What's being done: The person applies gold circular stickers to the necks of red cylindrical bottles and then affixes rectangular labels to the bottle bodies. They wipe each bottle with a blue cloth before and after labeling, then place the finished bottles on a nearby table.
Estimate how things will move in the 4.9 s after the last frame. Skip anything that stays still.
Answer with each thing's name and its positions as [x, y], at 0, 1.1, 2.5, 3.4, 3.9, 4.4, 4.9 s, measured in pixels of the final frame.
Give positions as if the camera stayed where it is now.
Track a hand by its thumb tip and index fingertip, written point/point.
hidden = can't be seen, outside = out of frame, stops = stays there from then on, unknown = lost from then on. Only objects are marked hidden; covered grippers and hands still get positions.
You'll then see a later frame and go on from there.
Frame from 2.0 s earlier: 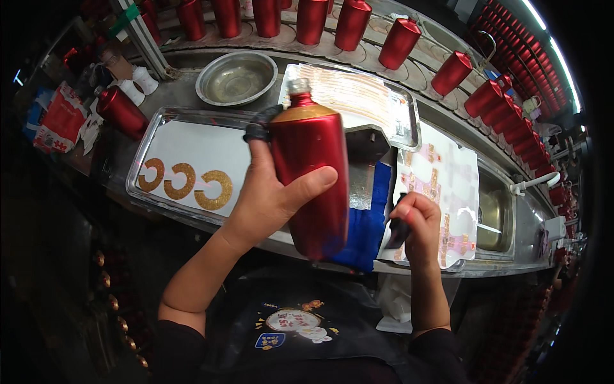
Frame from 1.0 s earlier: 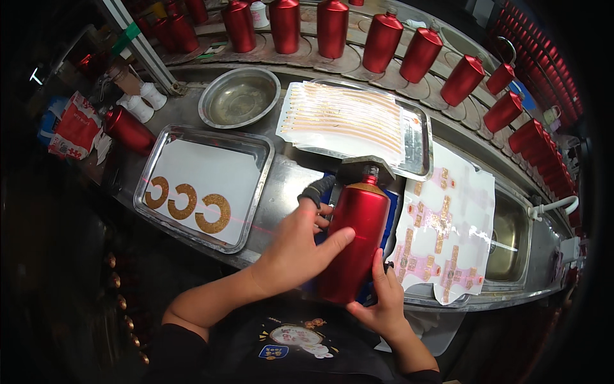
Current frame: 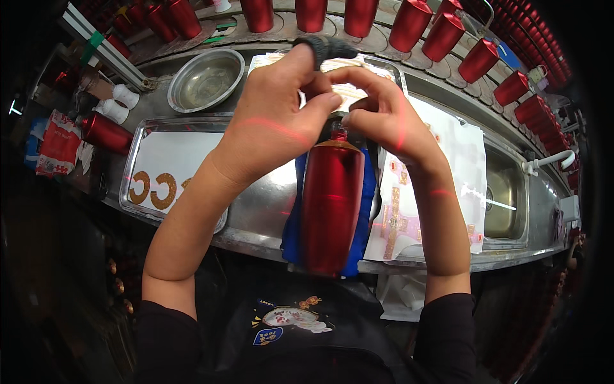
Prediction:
thin gold decal strip: [338, 108] [337, 260] [338, 252] stops
dark blue scraper card: hidden [376, 302] [375, 290] [370, 289] stops
left hand: [321, 98]/[315, 77] [308, 258]/[296, 236] [297, 240]/[289, 214] [319, 274]/[314, 259] [308, 269]/[299, 257] [311, 268]/[316, 252] [331, 253]/[347, 238]
right hand: [359, 121]/[341, 98] [365, 264]/[369, 270] [367, 256]/[370, 261] [367, 252]/[369, 257] [365, 252]/[367, 257] [361, 248]/[364, 252] [357, 247]/[358, 250]

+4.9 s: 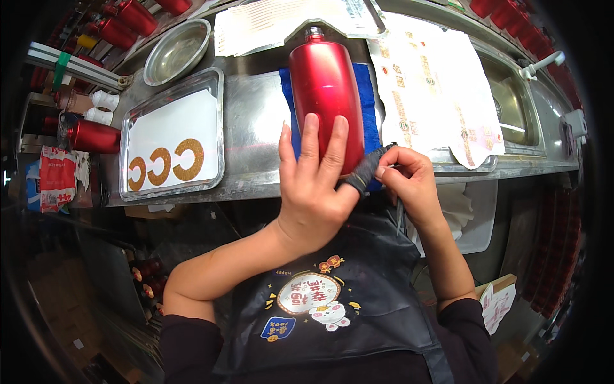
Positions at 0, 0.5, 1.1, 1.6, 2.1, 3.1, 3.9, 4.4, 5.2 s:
thin gold decal strip: [351, 177] [341, 179] [350, 176] [337, 179] [353, 176] [345, 179] [330, 182] [333, 181] [338, 182]
left hand: [345, 183]/[358, 157] [321, 209]/[311, 180] [340, 194]/[345, 182] [314, 199]/[306, 174] [321, 189]/[339, 175] [319, 198]/[325, 178] [311, 202]/[300, 173] [323, 191]/[345, 174] [307, 196]/[321, 173]
right hand: [375, 169]/[378, 173] [377, 178]/[383, 180] [374, 170]/[374, 170] [370, 179]/[378, 181] [372, 175]/[377, 178] [375, 177]/[380, 179] [366, 178]/[371, 180] stops

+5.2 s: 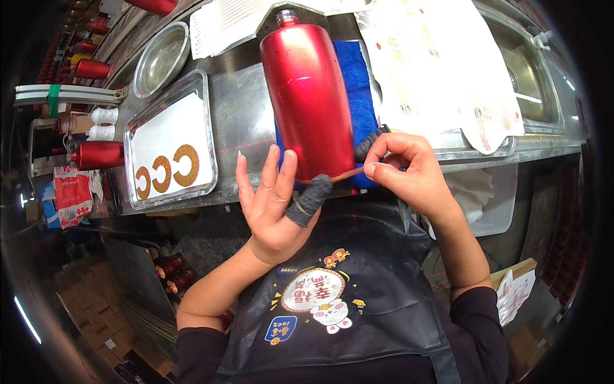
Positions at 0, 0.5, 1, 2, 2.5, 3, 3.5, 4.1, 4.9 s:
red bottle: [308, 100] [307, 101] [306, 99] [297, 102] [290, 107] [290, 105] [290, 105] [293, 104] [295, 104]
thin gold decal strip: [339, 177] [326, 179] [334, 177] [324, 180] [301, 190] [310, 181] [306, 180] [311, 184] [315, 183]
dark blue scraper card: [406, 218] [401, 220] hidden hidden hidden hidden [357, 233] [357, 232] [367, 229]
left hand: [308, 193]/[318, 170] [324, 183]/[295, 140] [308, 179]/[283, 137] [299, 186]/[271, 143] [304, 219]/[282, 183] [301, 209]/[299, 179] [308, 178]/[278, 137] [301, 205]/[285, 176] [301, 204]/[298, 183]
right hand: [368, 170]/[373, 172] [360, 170]/[368, 173] [323, 180]/[360, 159] [315, 182]/[348, 157] [327, 175]/[346, 160] [333, 171]/[342, 157] [346, 178]/[341, 160] [324, 175]/[342, 160] [326, 176]/[343, 158]

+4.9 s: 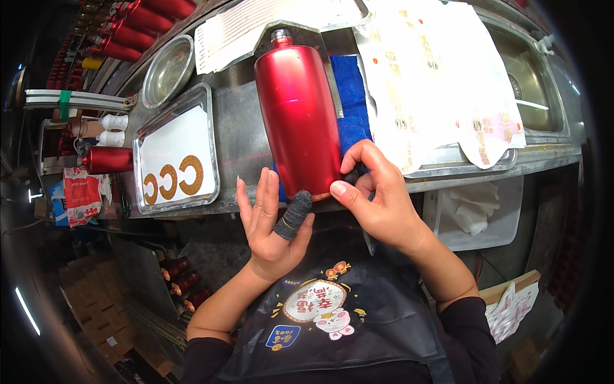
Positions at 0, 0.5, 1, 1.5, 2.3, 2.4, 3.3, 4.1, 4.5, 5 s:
thin gold decal strip: [319, 196] [314, 199] [323, 194] [312, 197] [320, 196] [318, 197] [320, 196] [304, 198] [325, 195] [332, 194]
left hand: [305, 215]/[302, 195] [305, 219]/[299, 195] [305, 218]/[300, 193] [304, 217]/[302, 195] [303, 215]/[305, 194] [303, 215]/[305, 194] [302, 191]/[280, 149] [318, 193]/[284, 140] [318, 188]/[293, 148] [321, 190]/[295, 150]
right hand: [329, 189]/[347, 171] [325, 191]/[346, 171] [324, 195]/[346, 173] [322, 190]/[345, 169] [326, 192]/[348, 170] [326, 191]/[347, 169] [335, 189]/[351, 170] [336, 191]/[354, 169] [333, 196]/[351, 169] [342, 183]/[353, 166]

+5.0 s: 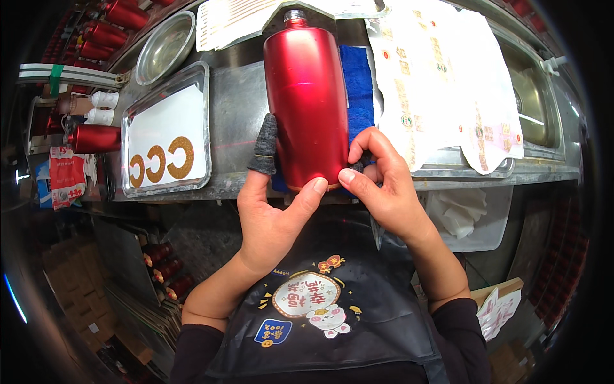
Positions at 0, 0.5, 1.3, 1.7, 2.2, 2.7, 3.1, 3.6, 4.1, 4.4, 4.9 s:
red bottle: [307, 104] [306, 105] [309, 102] [309, 97] [308, 102] [308, 104] [311, 108] [313, 117] stops
thin gold decal strip: [332, 186] [301, 189] [325, 184] [335, 178] [321, 188] [310, 184] [315, 189] [318, 200] stops
gold-lettered label decal: hidden hidden hidden hidden [408, 23] [408, 23] [408, 23] [408, 23] [401, 24] [399, 19] [411, 6]
dark blue scraper card: [378, 235] [380, 237] [376, 228] [374, 225] [403, 176] [425, 132] [436, 102] [446, 37] [442, 40] [440, 32] [453, 37]
left hand: [322, 182]/[297, 138] [326, 181]/[292, 121] [305, 213]/[305, 187] [325, 208]/[328, 196] [335, 179]/[308, 114] [319, 178]/[299, 128] [325, 187]/[310, 135] [329, 197]/[317, 151] stops
right hand: [343, 176]/[355, 160] [342, 175]/[352, 160] [334, 181]/[355, 162] [362, 179]/[362, 162] [351, 214]/[344, 199] [335, 223]/[319, 206] [423, 51]/[427, 47] [421, 9]/[432, 3] [414, 16]/outside [409, 7]/[413, 2] [434, 1]/[439, 5]

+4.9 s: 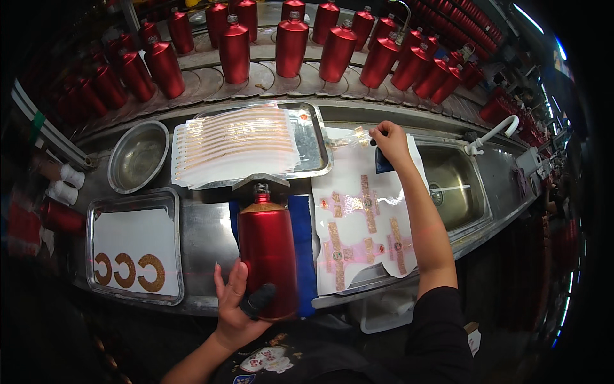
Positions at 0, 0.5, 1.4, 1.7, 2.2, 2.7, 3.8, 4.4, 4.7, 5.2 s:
gold-lettered label decal: [351, 140] [360, 152] [362, 149] [363, 152] [342, 190] [308, 313] [274, 267] stops
dark blue scraper card: [383, 162] [391, 171] [392, 167] [395, 163] [415, 203] [403, 333] [331, 241] [327, 242] stops
left hand: [284, 315]/[273, 284] [282, 311]/[266, 278] [285, 309]/[263, 270] [283, 307]/[258, 265] [277, 312]/[259, 271] [293, 307]/[276, 269] [264, 291]/[251, 273] [264, 291]/[238, 287] [264, 293]/[235, 290] [270, 291]/[228, 241]
right hand: [371, 131]/[375, 133] [381, 145]/[386, 145] [384, 140]/[389, 139] [380, 125]/[384, 124] [374, 151]/[377, 149] [343, 296]/[356, 283] [268, 222]/[273, 211] [268, 221]/[271, 214] [268, 219]/[271, 210] [265, 217]/[274, 207]

